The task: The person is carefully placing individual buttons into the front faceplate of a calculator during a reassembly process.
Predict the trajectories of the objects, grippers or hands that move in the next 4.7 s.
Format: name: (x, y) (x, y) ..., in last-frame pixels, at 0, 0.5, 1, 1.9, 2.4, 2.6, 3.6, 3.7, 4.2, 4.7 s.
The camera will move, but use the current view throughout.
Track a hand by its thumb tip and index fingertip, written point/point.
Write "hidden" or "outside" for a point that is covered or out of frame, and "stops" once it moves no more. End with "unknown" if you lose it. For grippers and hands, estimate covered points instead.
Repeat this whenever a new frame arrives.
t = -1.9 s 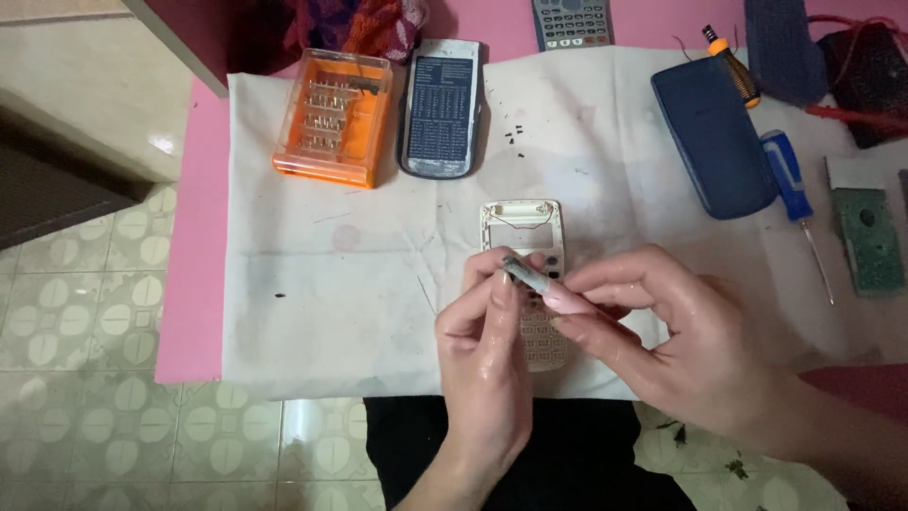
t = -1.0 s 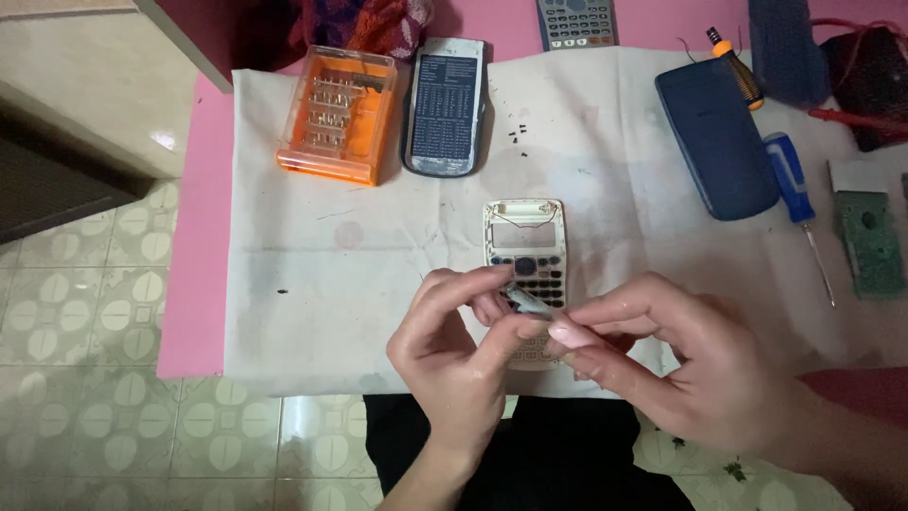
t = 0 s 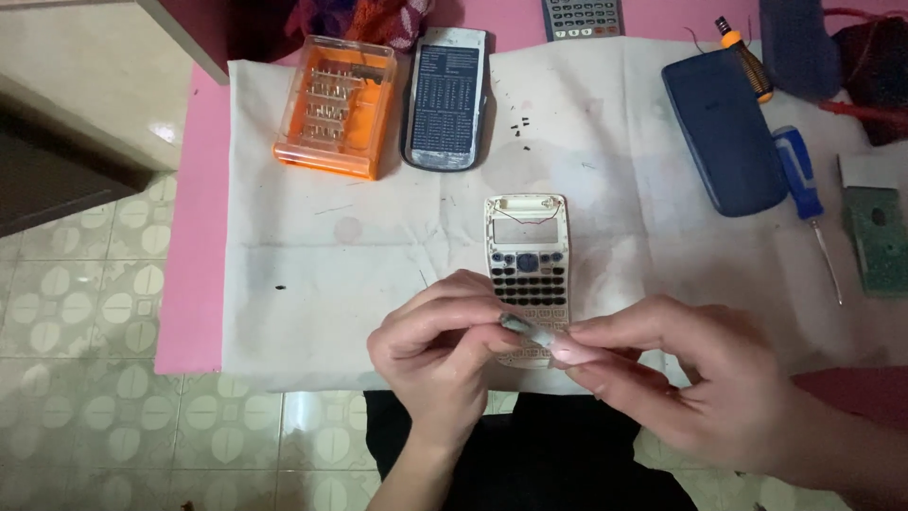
small brush with pink handle: (550, 341) (553, 343) (595, 321) (670, 298) (685, 283) (687, 295) (651, 428) (646, 417) (618, 331) (581, 299)
small black calculator button: hidden hidden hidden (486, 318) (488, 317) (488, 316) (565, 356) (564, 349) (564, 288) (542, 266)
left hand: (516, 322)/(503, 313) (497, 324)/(506, 306) (462, 274)/(475, 297) (484, 329)/(480, 310) (494, 327)/(488, 313) (487, 322)/(488, 306) (561, 357)/(554, 292) (560, 351)/(556, 285) (454, 248)/(432, 205) (437, 246)/(419, 215)
right hand: (574, 376)/(571, 335) (580, 379)/(582, 336) (613, 363)/(613, 324) (668, 324)/(671, 297) (680, 313)/(685, 281) (685, 322)/(691, 285) (624, 380)/(574, 348) (599, 372)/(570, 342) (571, 299)/(569, 267) (550, 270)/(549, 257)

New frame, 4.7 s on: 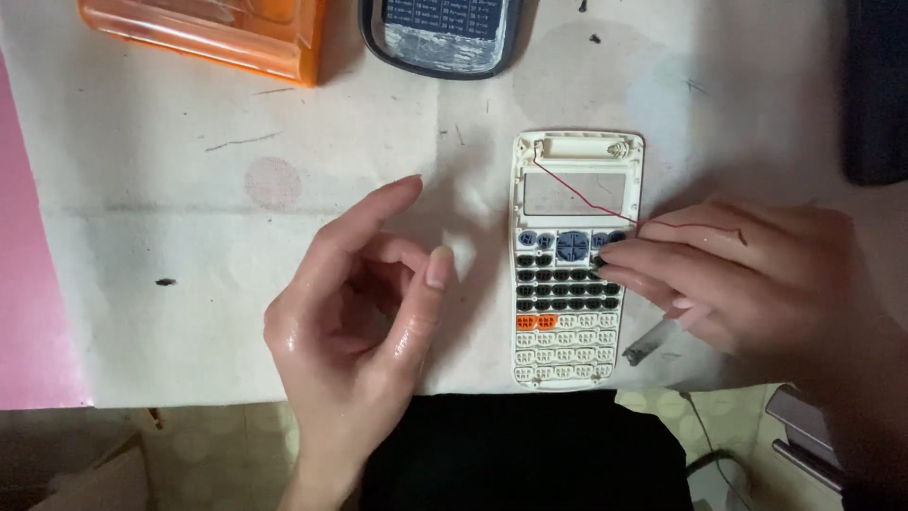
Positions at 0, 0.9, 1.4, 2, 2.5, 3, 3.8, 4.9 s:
small brush with pink handle: (661, 332) (676, 353) (730, 358) (809, 451) (724, 479) (691, 470) (690, 465) outside
small black calculator button: (543, 260) (543, 260) (543, 260) hidden hidden hidden (547, 264) outside
left hand: (444, 260)/(410, 191) (451, 262)/(420, 192) (512, 304)/(492, 247) (576, 306)/(571, 279) (580, 295)/(573, 287) (546, 280)/(546, 258) (551, 265)/(544, 259) outside
right hand: (610, 271)/(614, 255) (607, 299)/(614, 261) (648, 309)/(648, 274) (728, 390)/(747, 347) (664, 427)/(688, 377) (646, 413)/(668, 365) (648, 403)/(668, 359) outside

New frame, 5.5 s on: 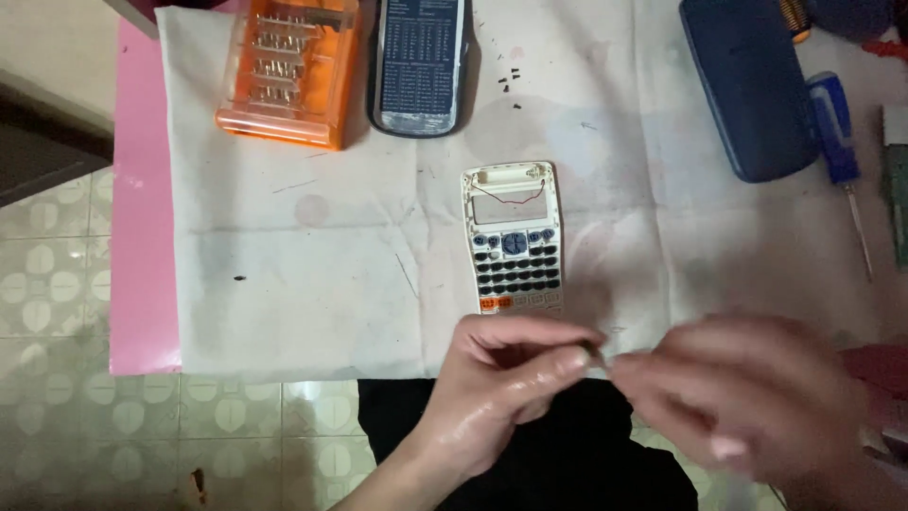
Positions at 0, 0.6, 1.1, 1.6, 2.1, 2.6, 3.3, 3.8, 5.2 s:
small brush with pink handle: (732, 457) (584, 258) (553, 298) (549, 287) (536, 285) (546, 287) (708, 482) (681, 454) (522, 289)
small black calculator button: (589, 349) (535, 270) (523, 264) (510, 258) (492, 237) (474, 242) (579, 422) (568, 386) (489, 252)
left hand: (585, 359)/(595, 337) (535, 281)/(546, 256) (535, 288)/(537, 286) (514, 270)/(523, 267) (486, 249)/(509, 239) (466, 253)/(493, 256) (582, 444)/(569, 410) (557, 388)/(556, 377) (394, 262)/(389, 243)
right hand: (639, 387)/(630, 360) (610, 307)/(578, 228) (572, 331)/(570, 293) (575, 326)/(562, 284) (564, 332)/(552, 295) (580, 325)/(564, 289) (688, 484)/(601, 410) (580, 388)/(573, 374) (483, 248)/(483, 245)

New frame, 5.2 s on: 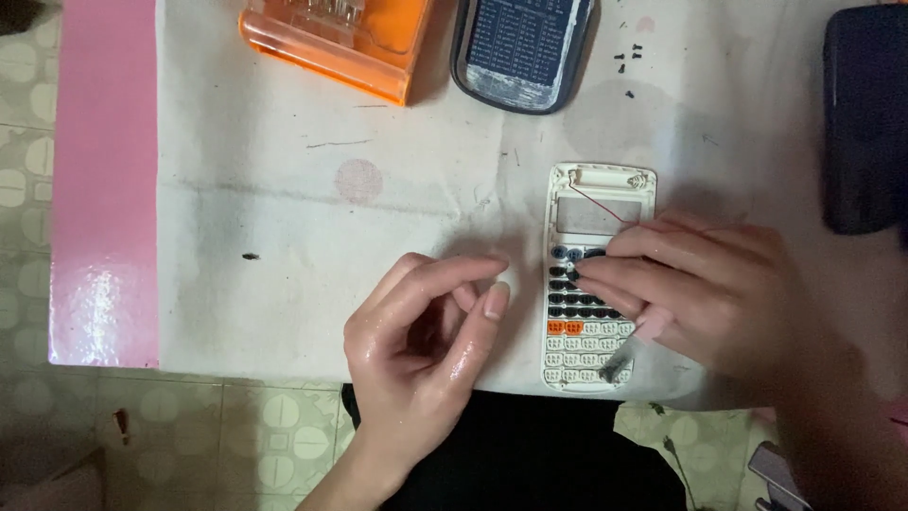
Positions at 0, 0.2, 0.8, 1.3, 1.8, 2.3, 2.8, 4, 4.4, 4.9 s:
small brush with pink handle: (637, 341) (635, 338) (703, 377) (699, 462) (697, 468) (695, 471) (698, 473) outside outside (838, 397)
small black calculator button: (558, 271) (558, 271) (558, 271) hidden hidden hidden (557, 270) (713, 431) (737, 456) (656, 339)
left hand: (499, 292)/(499, 268) (504, 295)/(499, 270) (540, 311)/(533, 292) (573, 300)/(575, 267) (571, 287)/(577, 270) (577, 291)/(581, 266) (572, 292)/(575, 270) (788, 452)/(744, 441) (807, 474)/(773, 456) (697, 366)/(695, 352)
right hand: (588, 278)/(587, 273) (593, 272)/(594, 275) (615, 315)/(626, 289) (622, 409)/(645, 372) (641, 399)/(655, 379) (641, 402)/(652, 385) (642, 404)/(657, 384) (764, 448)/(789, 402) outside/(820, 469) (799, 382)/(879, 382)

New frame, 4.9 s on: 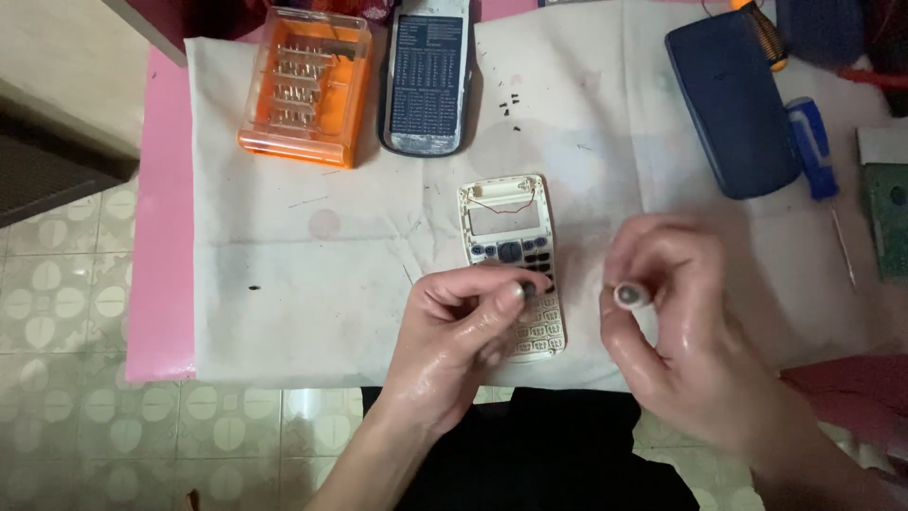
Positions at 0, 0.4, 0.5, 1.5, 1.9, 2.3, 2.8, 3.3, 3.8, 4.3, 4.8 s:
small brush with pink handle: (631, 295) (563, 268) (558, 266) (483, 284) (484, 286) (505, 290) (664, 266) (594, 466) (614, 454) (591, 410) (528, 295)
small black calculator button: (526, 290) (490, 263) (487, 263) (450, 260) (449, 260) (437, 255) (476, 305) (514, 353) (550, 399) (531, 353) (501, 276)
left hand: (521, 289)/(541, 289) (482, 271)/(501, 258) (479, 271)/(500, 260) (456, 279)/(460, 269) (447, 273)/(454, 261) (421, 263)/(447, 248) (452, 273)/(440, 269) (545, 402)/(556, 386) (537, 402)/(548, 387) (518, 352)/(523, 350) (388, 232)/(369, 200)
right hand: (614, 294)/(642, 274) (563, 322)/(554, 242) (572, 314)/(554, 240) (529, 328)/(494, 281) (527, 333)/(497, 281) (542, 337)/(515, 288) (643, 286)/(657, 262) (564, 420)/(551, 379) (560, 406)/(559, 380) (543, 360)/(538, 335) (509, 292)/(506, 272)

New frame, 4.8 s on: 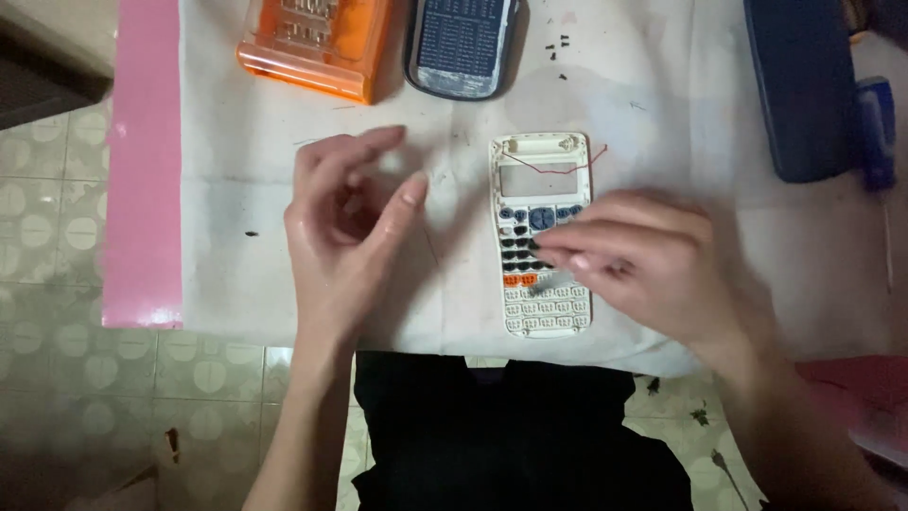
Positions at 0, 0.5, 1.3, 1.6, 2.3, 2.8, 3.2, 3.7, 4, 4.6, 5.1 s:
small brush with pink handle: (565, 270) (526, 256) (527, 279) (526, 280) (640, 282) (610, 273) (613, 274) (609, 282) (612, 287) (626, 234) (605, 233)
small black calculator button: (533, 246) (498, 230) (495, 231) (495, 228) (501, 223) stops
left hand: (418, 185)/(398, 145) (399, 191)/(384, 158) (404, 192)/(391, 157) (405, 194)/(391, 158) (528, 298)/(497, 245) (538, 326)/(476, 257) (534, 320)/(482, 248) (536, 320)/(484, 252) (534, 322)/(480, 256) (533, 326)/(473, 260) (532, 323)/(469, 262)
right hand: (542, 265)/(544, 243) (522, 231)/(503, 223) (522, 248)/(502, 236) (527, 247)/(503, 232) (612, 273)/(595, 239) (593, 247)/(575, 236) (585, 249)/(581, 233) (586, 250)/(574, 231) (590, 252)/(571, 235) (594, 244)/(589, 227) (591, 245)/(595, 222)

